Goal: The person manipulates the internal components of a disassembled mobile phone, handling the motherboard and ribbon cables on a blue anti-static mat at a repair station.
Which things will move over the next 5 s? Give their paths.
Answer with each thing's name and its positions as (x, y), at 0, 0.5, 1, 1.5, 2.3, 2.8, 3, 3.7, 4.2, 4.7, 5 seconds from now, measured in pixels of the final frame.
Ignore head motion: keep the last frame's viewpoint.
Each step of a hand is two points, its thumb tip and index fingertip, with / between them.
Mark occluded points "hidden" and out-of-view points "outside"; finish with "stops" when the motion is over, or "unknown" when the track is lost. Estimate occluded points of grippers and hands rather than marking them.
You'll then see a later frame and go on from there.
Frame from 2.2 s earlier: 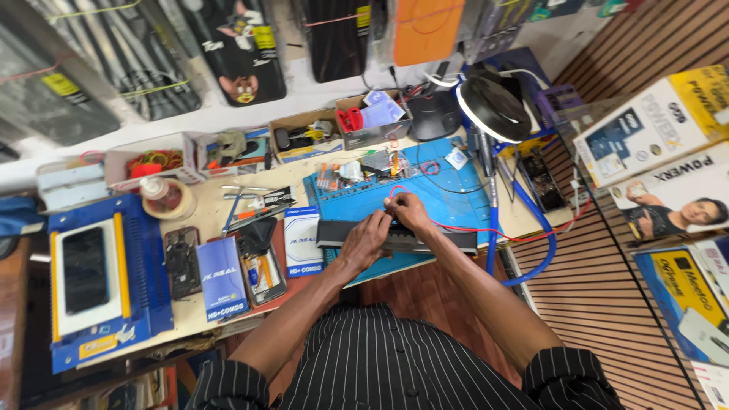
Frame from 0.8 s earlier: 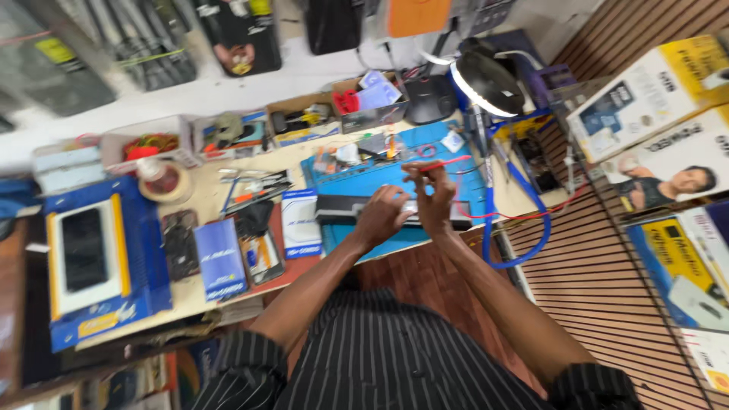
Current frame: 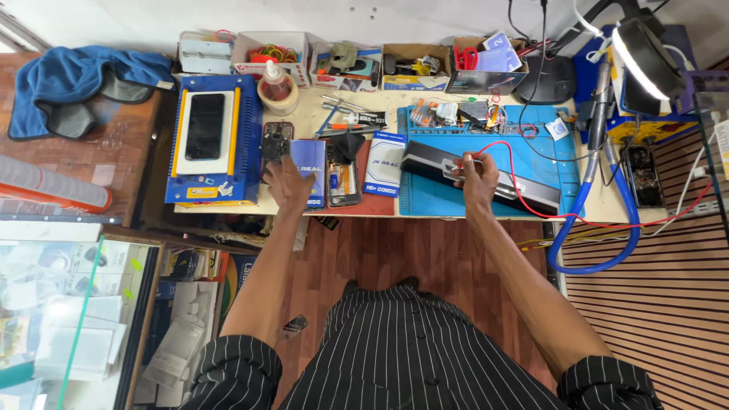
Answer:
red charging cable: (526, 207) (510, 197) (509, 192) (521, 198) (519, 205) (517, 210) (515, 211) (505, 205) (504, 206) (509, 214) (519, 221)
blue JK Real box: (308, 173) (301, 175) (271, 153) (319, 159) (280, 179) stops
disassembled phone with exposed motherboard: hidden hidden (303, 185) (303, 185) (303, 185) (297, 181) (295, 183) (284, 179) (278, 168) (265, 161) (297, 162)
left hand: (313, 180)/(290, 166) (302, 184)/(278, 170) (273, 163)/(267, 155) (334, 169)/(323, 158) (328, 186)/(288, 164) (320, 182)/(285, 168) (318, 182)/(286, 173) (307, 184)/(283, 178) (295, 169)/(280, 158) (270, 167)/(277, 141) (307, 149)/(324, 146)
right hand: (468, 156)/(466, 157) (451, 167)/(450, 167) (449, 171)/(448, 172) (451, 180)/(450, 179) (446, 178)/(446, 178) (447, 176)/(446, 177) (445, 176)/(445, 177) (425, 174)/(424, 174) (424, 174)/(423, 174) (437, 169)/(441, 166) (457, 159)/(452, 150)

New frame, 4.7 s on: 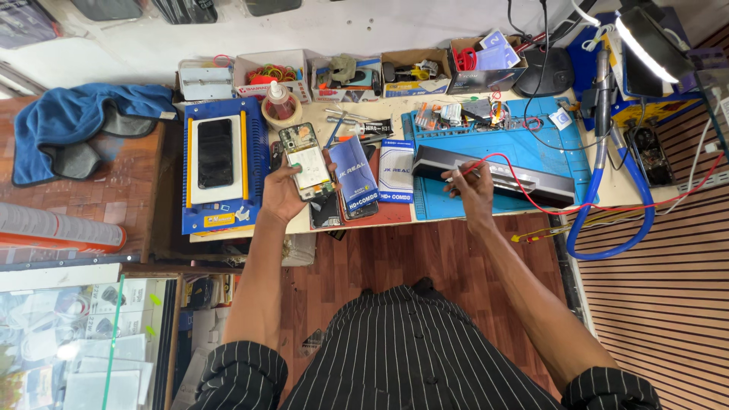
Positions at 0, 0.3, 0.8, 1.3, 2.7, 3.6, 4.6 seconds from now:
red charging cable: (538, 207) (548, 214) (623, 231) (648, 249) (635, 230) (641, 230) (720, 321)
disassembled phone with exposed motherboard: (306, 161) (338, 160) (501, 164) (540, 154) (531, 126) (543, 126) (701, 205)
left hand: (299, 169)/(304, 143) (336, 150)/(351, 147) (497, 160)/(509, 130) (542, 155)/(557, 136) (534, 147)/(529, 110) (548, 153)/(545, 107) (658, 241)/(678, 201)
right hand: (462, 167)/(465, 164) (482, 156)/(476, 147) (557, 176)/(553, 166) (563, 212)/(576, 204) (549, 175)/(564, 169) (553, 176)/(565, 176) outside

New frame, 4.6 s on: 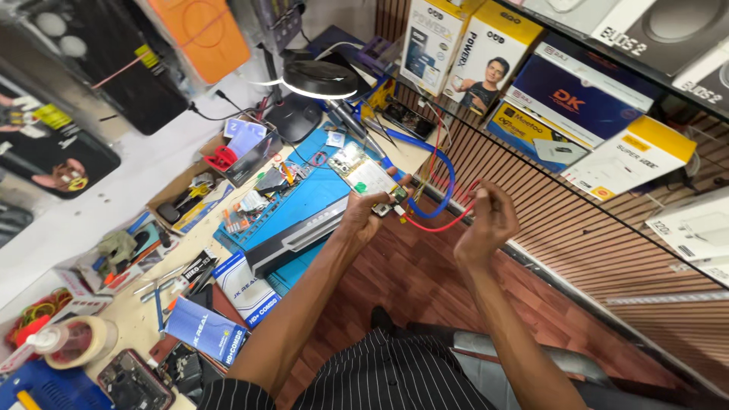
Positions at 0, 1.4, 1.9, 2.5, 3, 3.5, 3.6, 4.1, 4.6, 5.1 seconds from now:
red charging cable: (453, 222) (456, 149) hidden hidden hidden hidden hidden hidden hidden hidden
disassembled phone with exposed motherboard: (367, 177) (438, 112) (439, 94) (433, 75) (429, 69) (428, 69) (430, 67) (433, 71) (432, 75) (424, 76)
left hand: (390, 201)/(381, 167) (439, 141)/(428, 127) (442, 126)/(435, 110) (441, 111)/(436, 103) (438, 103)/(438, 98) (439, 101)/(439, 97) (440, 100)/(439, 97) (440, 103)/(440, 100) (440, 110)/(439, 109) (425, 119)/(426, 98)
right hand: (483, 194)/(484, 186) (442, 131)/(453, 118) (440, 116)/(450, 102) (434, 98)/(440, 101) (429, 96)/(446, 70) (431, 98)/(446, 67) (432, 96)/(445, 68) (439, 99)/(454, 82) (441, 105)/(454, 105) (432, 105)/(436, 87)

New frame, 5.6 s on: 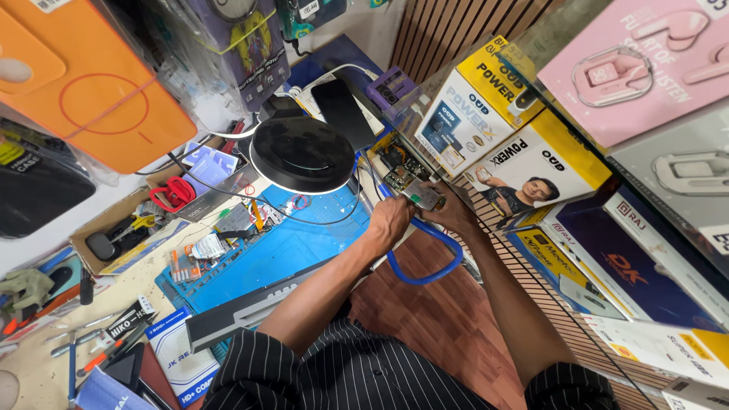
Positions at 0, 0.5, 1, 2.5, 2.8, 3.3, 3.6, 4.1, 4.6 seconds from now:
red charging cable: hidden hidden hidden (432, 227) (440, 244) hidden hidden hidden hidden
disassembled phone with exposed motherboard: (413, 189) (422, 210) (413, 209) (399, 196) (388, 202) stops
left hand: (411, 206)/(404, 213) (402, 217)/(402, 217) (401, 225)/(407, 219) (402, 234)/(402, 225) (404, 236)/(403, 229) (378, 281)/(384, 270) (341, 298)/(338, 296) (249, 244)/(225, 231) (245, 241)/(249, 233)
right hand: (421, 214)/(424, 185) (432, 238)/(428, 211) (424, 236)/(423, 215) (419, 228)/(424, 213) (445, 224)/(440, 217) (402, 263)/(401, 253) (366, 289)/(365, 279) (266, 287)/(264, 267) (285, 264)/(286, 249)

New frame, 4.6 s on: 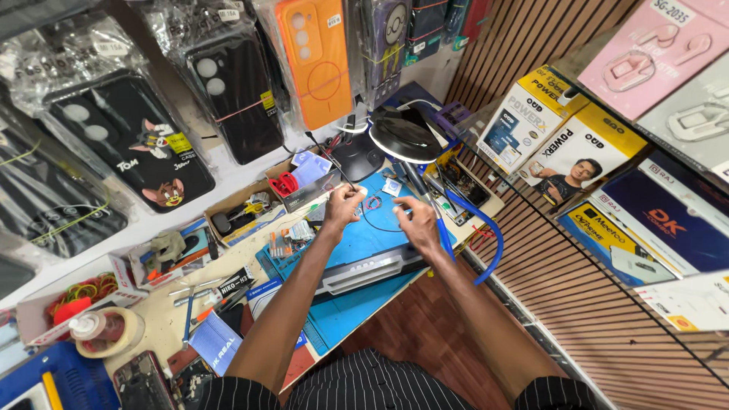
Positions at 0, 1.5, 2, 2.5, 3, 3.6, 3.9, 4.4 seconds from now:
black smartphone with working screen: (419, 122) (437, 106) stops
left hand: (364, 193)/(363, 192) (398, 211)/(389, 209) (400, 218)/(389, 220) (401, 218)/(385, 218) stops
right hand: (396, 207)/(396, 198) (446, 114)/(460, 99) (445, 118)/(462, 100) (440, 119)/(457, 99) stops

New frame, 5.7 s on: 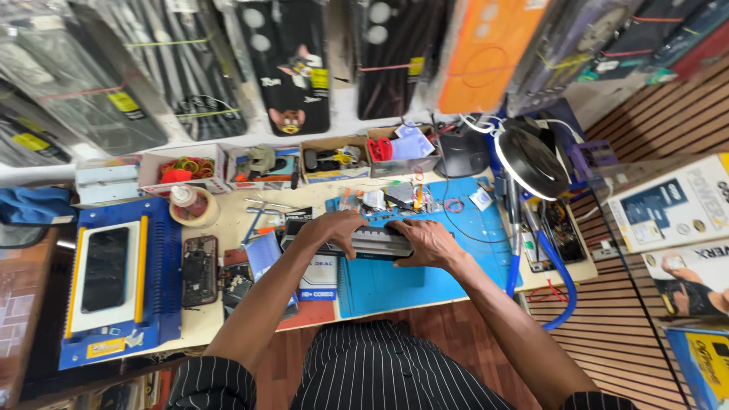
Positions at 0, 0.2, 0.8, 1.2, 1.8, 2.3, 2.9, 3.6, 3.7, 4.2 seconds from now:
long black and grey soundbar speaker: (355, 240) (343, 239) (329, 214) (332, 194) (316, 172) (339, 164) (341, 164) (362, 139) stops
left hand: (349, 258)/(360, 230) (337, 212)/(325, 214) (229, 161)/(231, 148) (258, 184)/(264, 183) (228, 162)/(252, 169) (285, 132)/(293, 133) (297, 133)/(306, 136) (287, 213)/(282, 220) (284, 218)/(280, 223) (301, 253)/(296, 250)
right hand: (397, 267)/(388, 223) (384, 261)/(378, 218) (364, 234)/(361, 192) (357, 215)/(360, 174) (344, 144)/(355, 130) (378, 115)/(376, 119) (386, 144)/(381, 128) (294, 265)/(302, 230) (295, 268)/(302, 231) (297, 262)/(296, 244)

